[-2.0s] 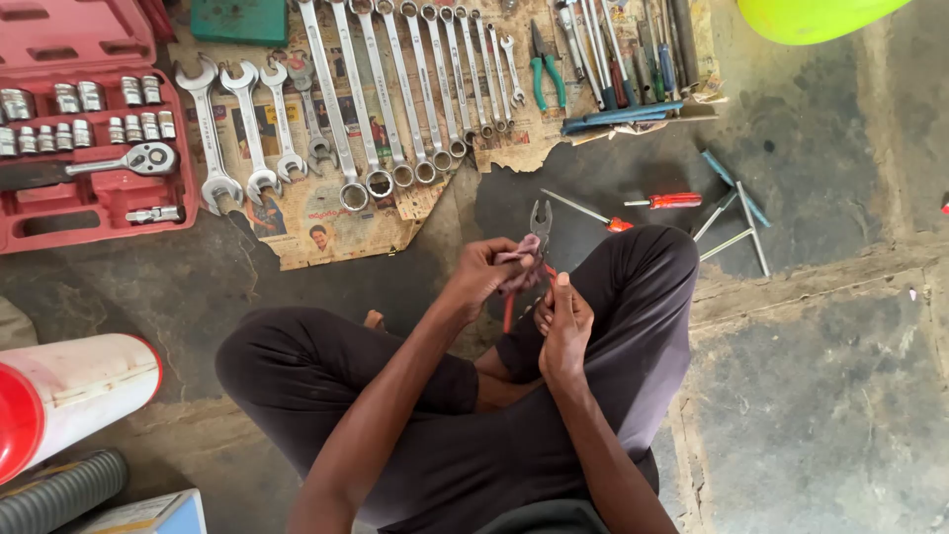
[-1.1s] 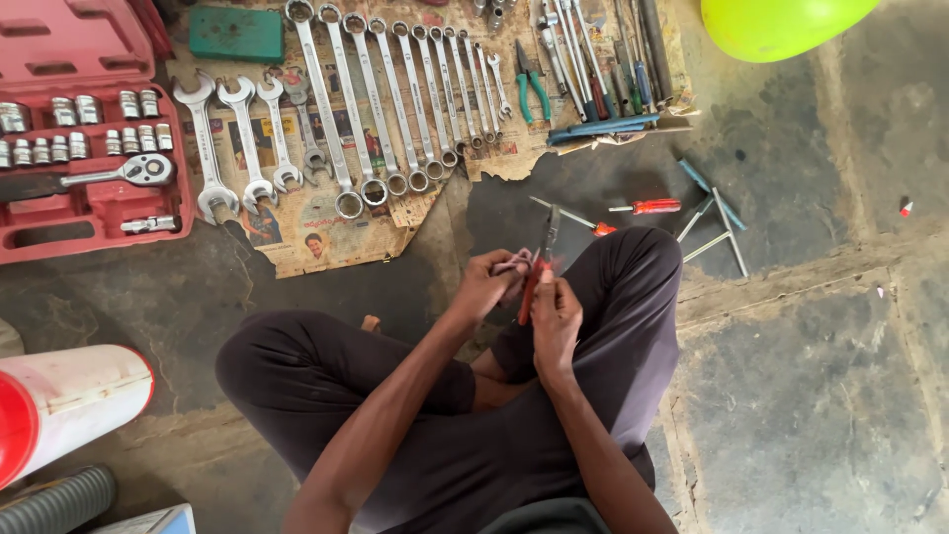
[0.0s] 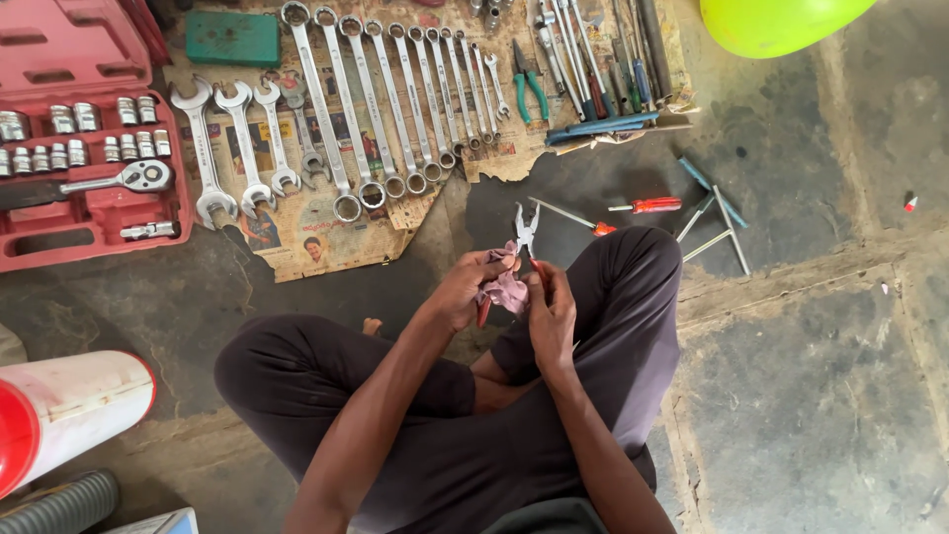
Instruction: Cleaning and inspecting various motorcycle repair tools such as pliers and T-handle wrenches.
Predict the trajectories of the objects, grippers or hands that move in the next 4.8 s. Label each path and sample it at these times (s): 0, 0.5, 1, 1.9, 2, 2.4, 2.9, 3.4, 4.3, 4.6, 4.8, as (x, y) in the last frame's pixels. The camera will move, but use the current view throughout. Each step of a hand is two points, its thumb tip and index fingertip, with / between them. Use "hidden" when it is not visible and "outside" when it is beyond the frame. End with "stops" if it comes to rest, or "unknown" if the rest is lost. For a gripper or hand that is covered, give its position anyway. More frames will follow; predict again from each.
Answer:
red-handled pliers: (522, 258) (507, 252) (511, 250) (499, 260) (504, 257) (521, 250) (531, 250) (546, 245) (537, 256) (538, 253) (514, 252)
pink cleaning cloth: (506, 285) (504, 273) (502, 264) (497, 284) (498, 281) (504, 265) (505, 274) (514, 277) (525, 282) (527, 279) (512, 275)
left hand: (509, 257)/(516, 265) (493, 234)/(501, 235) (508, 254)/(493, 230) (514, 280)/(517, 269) (511, 274)/(509, 262) (491, 245)/(501, 240) (510, 250)/(515, 253) (506, 246)/(517, 254) (525, 268)/(518, 264) (520, 273)/(514, 276) (508, 255)/(503, 259)
right hand: (533, 277)/(532, 264) (529, 282)/(526, 264) (531, 280)/(521, 272) (520, 282)/(514, 290) (524, 279)/(514, 282) (549, 273)/(530, 278) (558, 274)/(536, 268) (569, 272)/(548, 284) (556, 278)/(539, 296) (561, 272)/(545, 290) (534, 276)/(518, 285)

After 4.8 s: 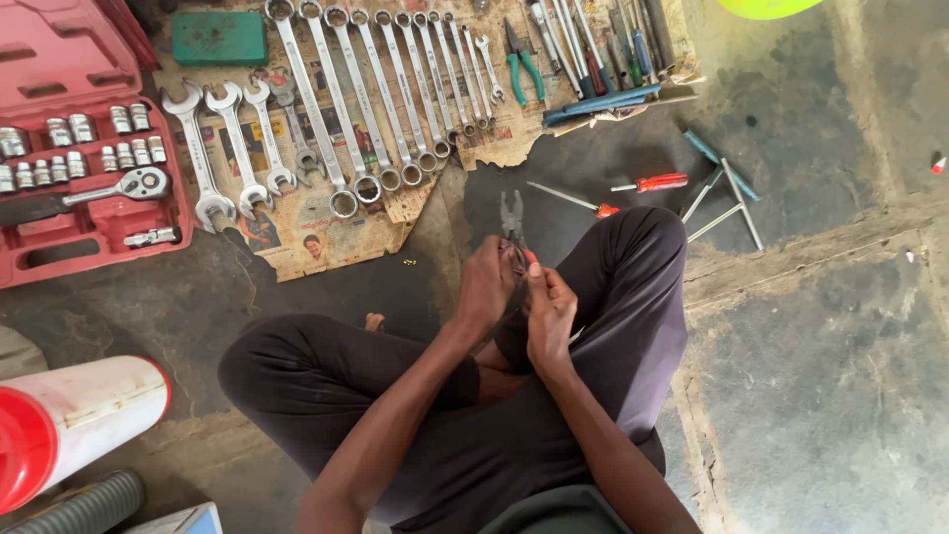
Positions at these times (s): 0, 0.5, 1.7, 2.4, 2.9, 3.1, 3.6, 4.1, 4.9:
red-handled pliers: (515, 243) (518, 241) (527, 238) (570, 226) (569, 77) (547, 58) (526, 65) stops
pink cleaning cloth: (513, 267) (504, 271) (520, 277) (533, 259) stops
left hand: (509, 247)/(504, 251) (488, 232)/(508, 251) (517, 243)/(514, 268) (543, 266)/(530, 267) (532, 243)/(531, 256) (534, 246)/(532, 258) (531, 243)/(534, 258) stops
right hand: (536, 268)/(520, 277) (545, 266)/(529, 284) (541, 265)/(524, 273) (545, 235)/(537, 239) (555, 80)/(558, 102) (528, 62)/(554, 80) (527, 79)/(535, 85) (514, 86)/(538, 81) (525, 70)/(533, 70)

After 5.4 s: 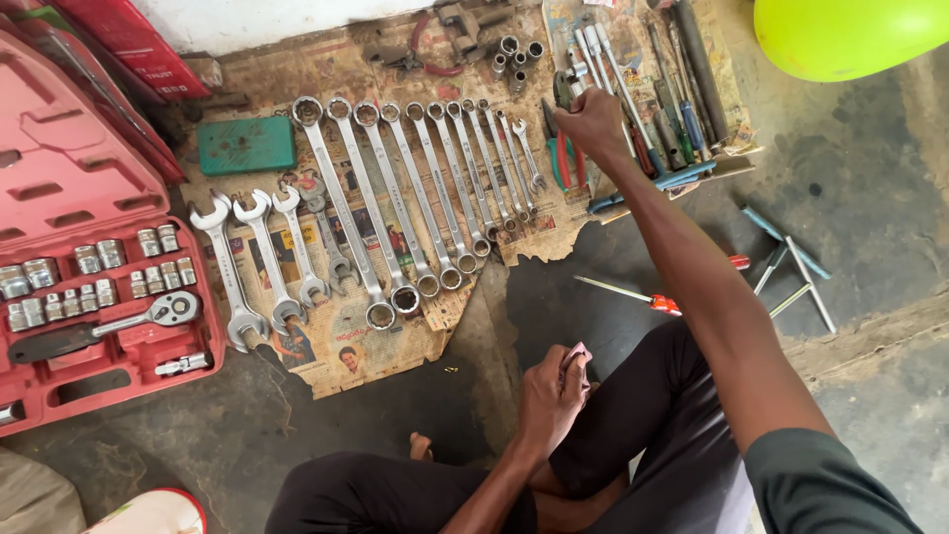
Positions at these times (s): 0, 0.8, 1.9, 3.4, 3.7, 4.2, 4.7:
pink cleaning cloth: (577, 365) (576, 367) (579, 367) (554, 375) (556, 414) (559, 402) (550, 393)
long red-handled screwdriver: (638, 295) (638, 295) (638, 295) (638, 295) (649, 302) (671, 275) (736, 271)
short red-handled screwdriver: (735, 263) (735, 263) (735, 263) (735, 263) (735, 263) (706, 271) (753, 291)
left hand: (582, 357)/(585, 367) (583, 358)/(584, 368) (585, 358)/(585, 366) (516, 346)/(543, 336) (547, 397)/(552, 395) (551, 409)/(568, 356) (518, 378)/(563, 347)
right hand: (562, 118)/(574, 119) (561, 131)/(573, 132) (563, 132)/(573, 134) (687, 334)/(694, 305) (687, 310)/(692, 285) (702, 292)/(713, 257) (750, 304)/(747, 285)

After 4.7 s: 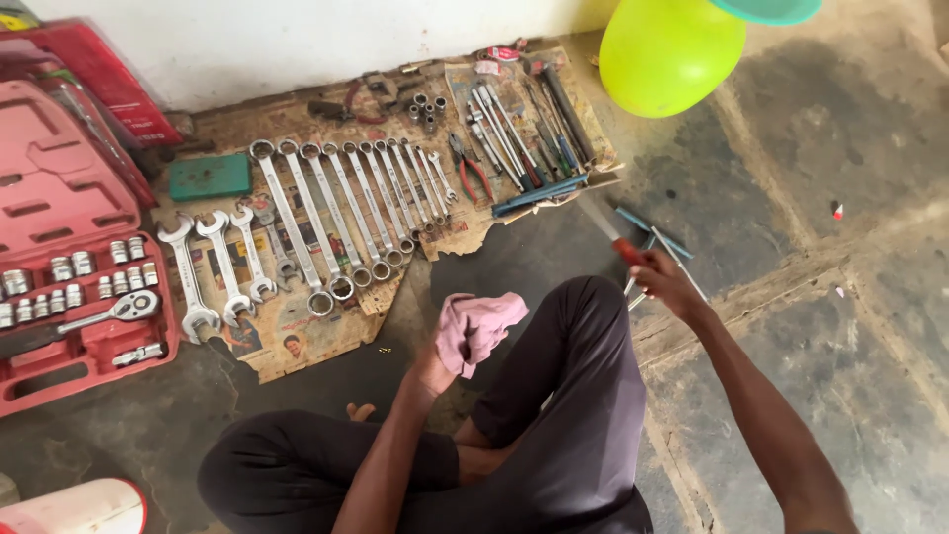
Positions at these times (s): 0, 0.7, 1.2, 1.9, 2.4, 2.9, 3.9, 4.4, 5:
pink cleaning cloth: (476, 328) (457, 318) (433, 307) (489, 343) (501, 358) (498, 341) (500, 350) (496, 369) (471, 347)
long red-handled screwdriver: (612, 236) (431, 281) (424, 273) (503, 307) (540, 296) (512, 316) (561, 280) (513, 316) (449, 292)
short red-handled screwdriver: (632, 257) (464, 302) (468, 319) (539, 253) (594, 245) (555, 280) (635, 233) (558, 251) (535, 305)
left hand: (448, 310)/(486, 295) (444, 297)/(474, 299) (425, 284)/(443, 300) (489, 325)/(506, 326) (507, 334)/(515, 360) (504, 340)/(503, 325) (511, 338)/(513, 346) (502, 332)/(515, 347) (453, 300)/(468, 303)
right hand: (633, 269)/(632, 260) (461, 331)/(474, 293) (469, 336)/(478, 320) (529, 255)/(524, 247) (594, 233)/(584, 254) (552, 265)/(542, 282) (632, 211)/(619, 234) (544, 243)/(541, 260) (511, 308)/(513, 310)

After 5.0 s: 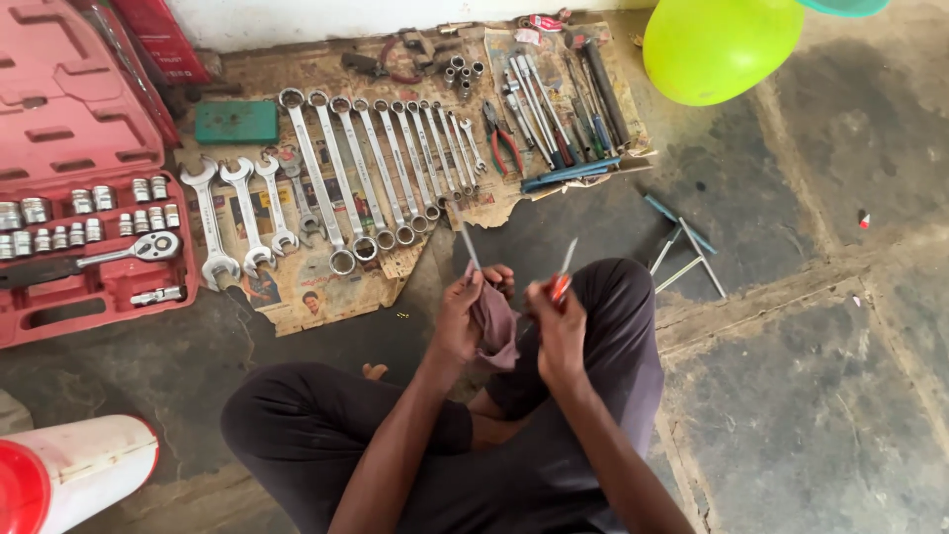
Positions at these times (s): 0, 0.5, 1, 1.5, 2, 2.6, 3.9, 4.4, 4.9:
pink cleaning cloth: (494, 323) (480, 294) (442, 282) (422, 297) (457, 306) (428, 301) (448, 282) (424, 294) (412, 299)
long red-handled screwdriver: (476, 267) (475, 276) (466, 321) (454, 336) (466, 329) (451, 338) (459, 328) (454, 334) (449, 339)
short red-handled screwdriver: (560, 286) (530, 317) (514, 364) (505, 374) (504, 370) (505, 371) (505, 362) (501, 367) (493, 371)
left hand: (479, 275)/(494, 280) (479, 274)/(477, 247) (432, 258)/(425, 234) (383, 251)/(400, 250) (426, 286)/(444, 308) (390, 254)/(413, 279) (419, 274)/(439, 254) (407, 275)/(426, 285) (400, 273)/(408, 288)
right hand: (535, 288)/(536, 290) (504, 322)/(503, 303) (490, 376)/(488, 349) (483, 387)/(482, 361) (484, 377)/(494, 354) (482, 385)/(478, 360) (481, 378)/(494, 360) (476, 384)/(493, 365) (476, 385)/(489, 365)

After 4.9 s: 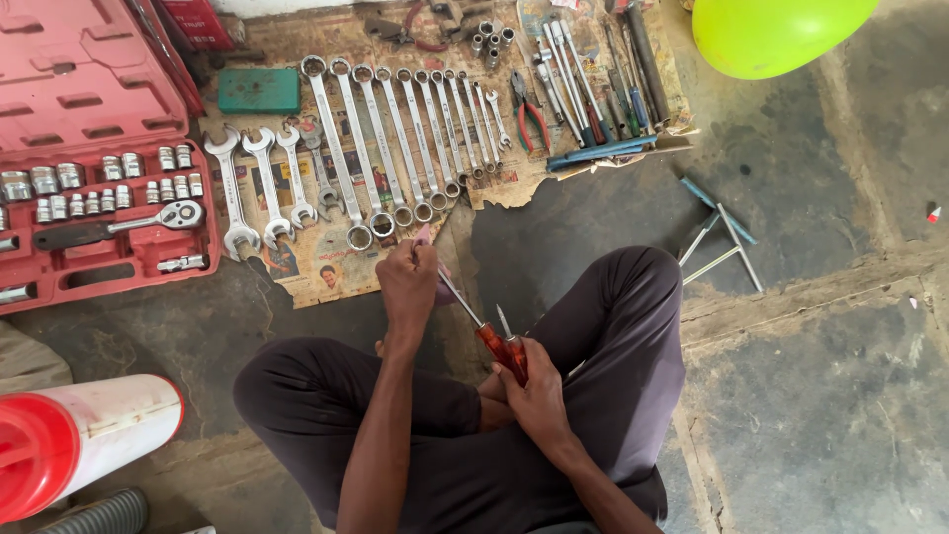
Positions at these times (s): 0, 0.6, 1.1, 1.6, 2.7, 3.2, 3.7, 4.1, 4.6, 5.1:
left hand: (423, 244)/(432, 260) (395, 237)/(415, 232) (432, 243)/(437, 231) (412, 237)/(417, 239) (421, 242)/(426, 232) (418, 238)/(422, 231) (418, 239)/(425, 235) (409, 241)/(415, 232) (419, 242)/(421, 231) (422, 243)/(423, 231)
right hand: (496, 363)/(511, 343) (498, 359)/(513, 339) (497, 359)/(510, 341) (492, 367)/(502, 343) (500, 358)/(505, 351) (503, 359)/(507, 351) (495, 368)/(507, 355) (509, 357)/(508, 351) stops

